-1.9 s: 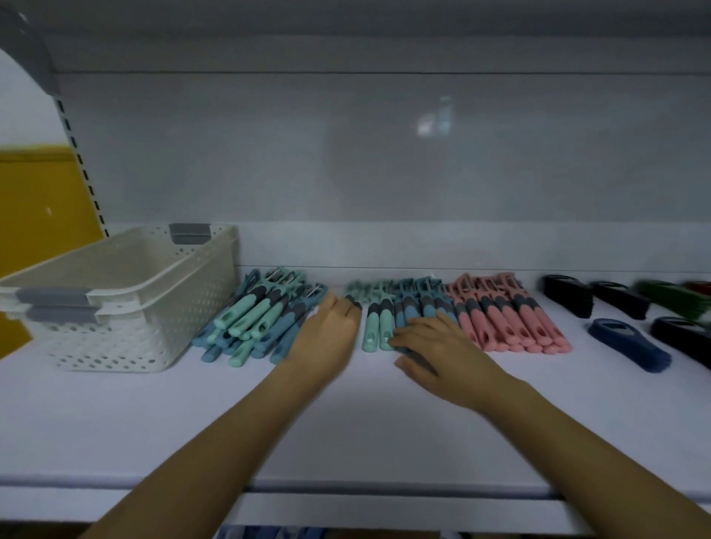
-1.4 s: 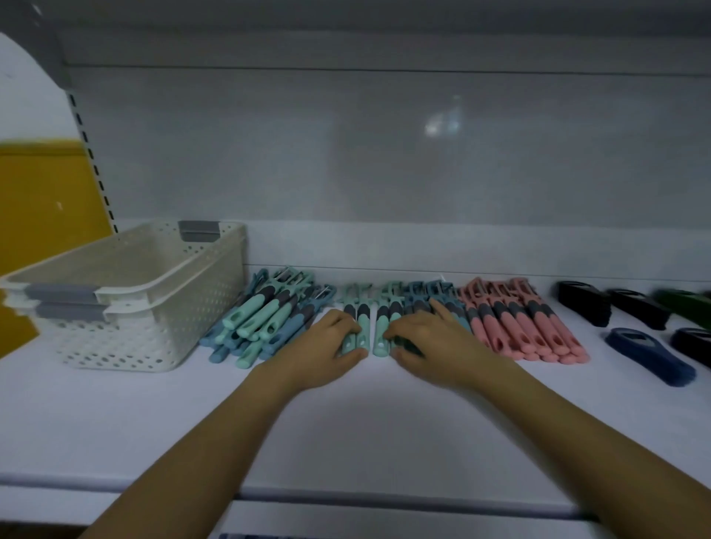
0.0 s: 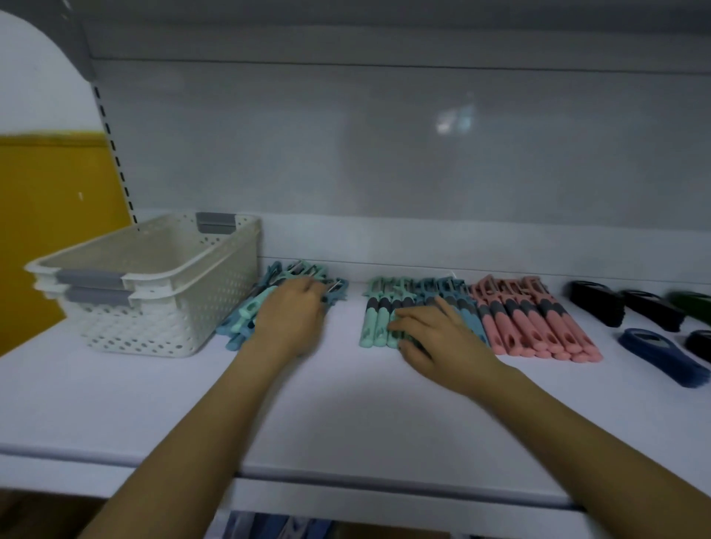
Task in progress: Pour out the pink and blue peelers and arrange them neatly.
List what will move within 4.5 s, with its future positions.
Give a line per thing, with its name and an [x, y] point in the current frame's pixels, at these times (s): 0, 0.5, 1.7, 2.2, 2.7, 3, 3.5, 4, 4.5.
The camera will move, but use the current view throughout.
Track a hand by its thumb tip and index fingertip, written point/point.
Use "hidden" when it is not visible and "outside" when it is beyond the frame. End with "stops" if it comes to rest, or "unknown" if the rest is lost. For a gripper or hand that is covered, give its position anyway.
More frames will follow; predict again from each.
bunch of mint green peelers: [267, 296] [284, 293] [290, 279] [377, 248] [365, 289] [370, 299] [392, 292] [383, 286] [371, 286]
mint green peeler: [297, 302] [297, 302] [296, 295] [420, 245] [405, 298] [399, 312] [401, 316] hidden hidden
left hand: [323, 296]/[323, 279] [291, 310]/[276, 293] [278, 286]/[276, 266] [372, 271]/[371, 249] [366, 309]/[364, 283] [373, 313]/[369, 292] [386, 310]/[392, 295] [385, 310]/[384, 289] [361, 308]/[363, 286]
right hand: [403, 340]/[393, 337] [306, 305]/[297, 292] [334, 318]/[325, 311] [401, 249]/[393, 261] [400, 292]/[402, 293] [391, 323]/[394, 314] [378, 338]/[393, 307] [387, 338]/[378, 307] [380, 333]/[378, 306]

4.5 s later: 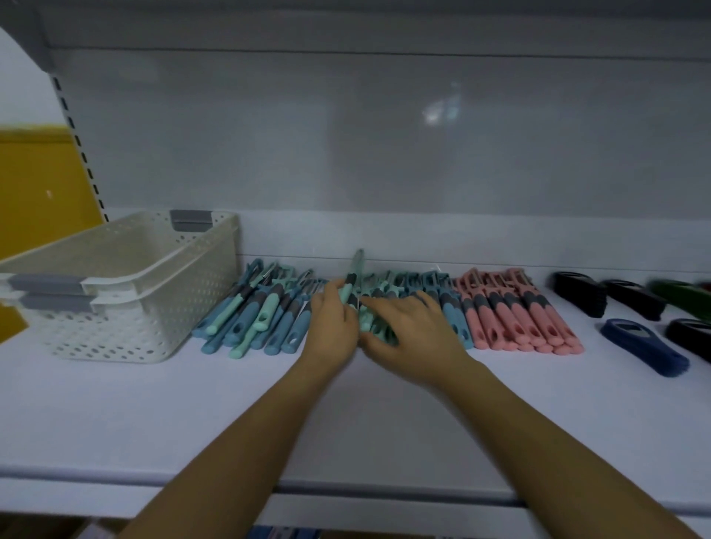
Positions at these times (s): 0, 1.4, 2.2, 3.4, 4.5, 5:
bunch of mint green peelers: [351, 282] [357, 302] [352, 303] hidden hidden hidden
mint green peeler: [270, 301] [270, 301] [273, 299] [355, 302] [336, 307] [336, 307]
mint green peeler: [250, 332] [250, 332] [250, 332] [250, 332] [268, 288] [259, 295]
left hand: [342, 305]/[344, 282] [359, 312]/[357, 307] [259, 311]/[252, 306] [361, 316]/[357, 304] [281, 305]/[277, 297] [274, 317]/[264, 300]
right hand: [359, 331]/[358, 303] [383, 333]/[375, 314] [366, 331]/[359, 305] [384, 320]/[377, 304] stops

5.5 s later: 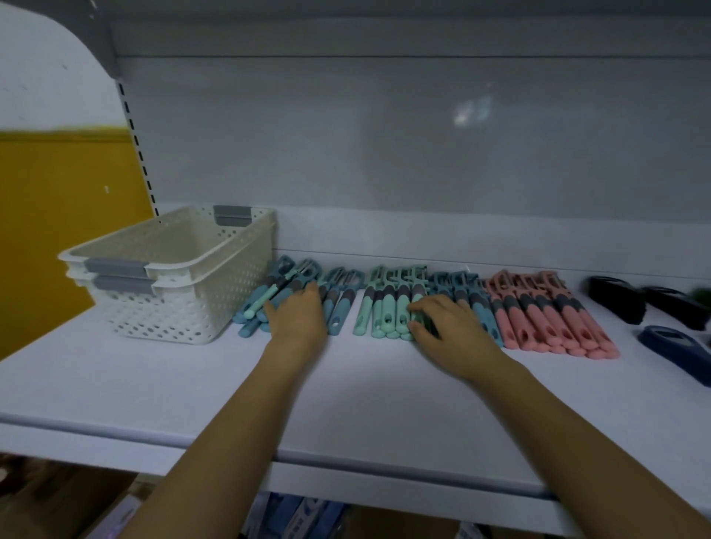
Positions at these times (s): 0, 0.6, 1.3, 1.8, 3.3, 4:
mint green peeler: [302, 284] [335, 262] [391, 295] [400, 295] [397, 293] hidden
mint green peeler: [272, 289] [272, 289] [272, 289] [272, 289] [380, 295] [373, 295]
left hand: [300, 312]/[307, 298] [330, 273]/[333, 254] [386, 281]/[387, 281] [385, 305]/[394, 290] [378, 303]/[379, 297] [296, 301]/[307, 287]
right hand: [410, 317]/[404, 300] [411, 315]/[406, 302] [395, 326]/[395, 296] [404, 321]/[394, 298] [400, 324]/[396, 296] [359, 326]/[349, 321]

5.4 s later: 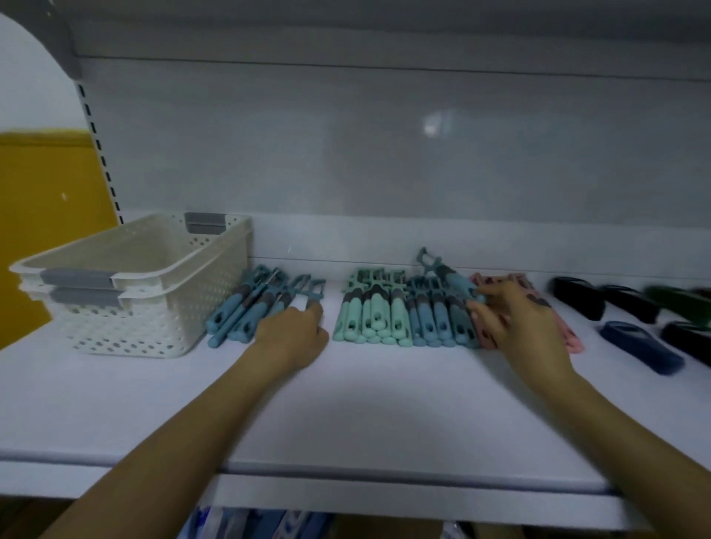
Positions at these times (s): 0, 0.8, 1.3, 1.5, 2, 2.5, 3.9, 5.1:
blue peeler: [452, 279] [471, 306] [470, 308] [469, 308] [460, 308] [449, 308] hidden hidden
blue peeler: [304, 302] [461, 284] [461, 298] [460, 301] [445, 304] [430, 307] hidden hidden
blue peeler: hidden [291, 305] [291, 305] [291, 305] [287, 306] [284, 306] [450, 287] [447, 303]
blue peeler: hidden [266, 310] [266, 310] [266, 310] [264, 309] [262, 308] [306, 307] [423, 303]
left hand: [324, 320]/[316, 297] [468, 292]/[458, 284] [464, 316]/[452, 291] [469, 317]/[460, 296] [352, 286]/[351, 264] [251, 319]/[256, 323] [318, 314]/[317, 304] [410, 333]/[423, 314]
right hand: [475, 303]/[483, 290] [490, 331]/[479, 335] [482, 335]/[464, 319] [475, 339]/[461, 323] [413, 305]/[401, 280] [254, 344]/[255, 318] [452, 308]/[453, 284] [462, 335]/[452, 315]

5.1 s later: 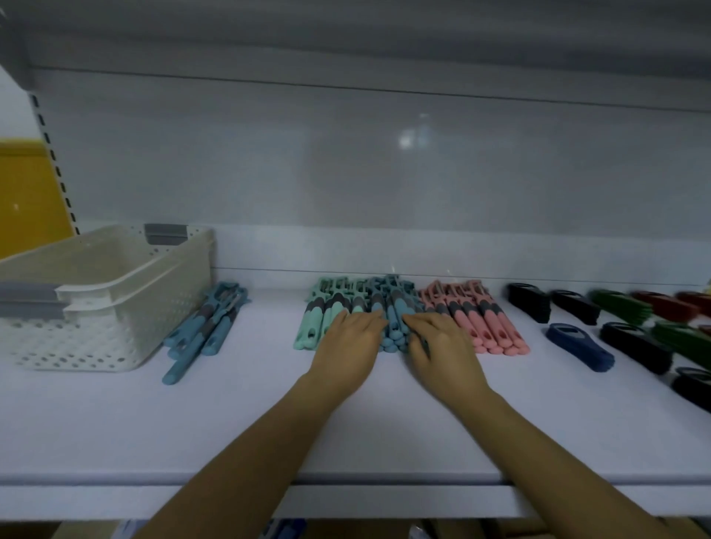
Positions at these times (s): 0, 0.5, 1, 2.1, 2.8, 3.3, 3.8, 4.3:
blue peeler: [401, 309] [399, 308] [393, 309] [382, 308] hidden hidden hidden hidden
blue peeler: [224, 321] [224, 321] [224, 321] [242, 330] [364, 290] [390, 304] stops
pair of blue peelers: [196, 327] [196, 327] [196, 327] [206, 326] [217, 333] [234, 327] [215, 323] [250, 289]
blue peeler: hidden hidden hidden [223, 335] [223, 335] [223, 335] [252, 324] [307, 289]
left hand: [368, 339]/[381, 320] [372, 328]/[379, 301] [383, 332]/[381, 312] [191, 349]/[209, 320] [228, 328]/[200, 333] [241, 331]/[219, 323] [223, 323]/[199, 311] [262, 289]/[251, 270]
right hand: [415, 339]/[407, 321] [410, 343]/[404, 318] [399, 342]/[390, 316] [241, 384]/[211, 374] [367, 313]/[361, 289] [381, 323]/[386, 297] [263, 342]/[239, 343] [329, 300]/[326, 293]

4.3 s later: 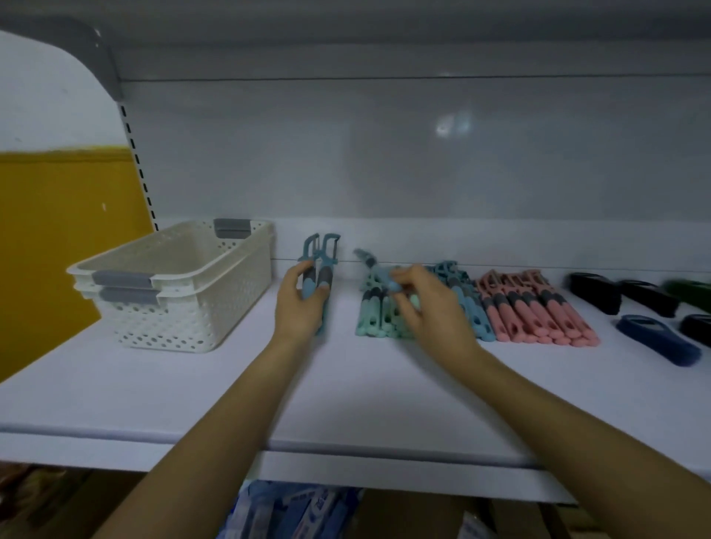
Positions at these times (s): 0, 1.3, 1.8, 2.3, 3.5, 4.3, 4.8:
pair of blue peelers: [318, 278] [450, 275] [457, 277] [456, 291] stops
blue peeler: [383, 277] [475, 294] stops
left hand: [328, 278]/[316, 261] [453, 276]/[460, 266] [469, 279]/[459, 261] [451, 300]/[446, 289] [461, 320]/[445, 283] [410, 335]/[414, 290] [465, 320]/[467, 288]
right hand: [394, 289]/[391, 282] [446, 317]/[453, 268] [467, 312]/[465, 277] [473, 320]/[469, 289] [479, 321]/[469, 288] [479, 329]/[473, 289] [478, 321]/[473, 294]

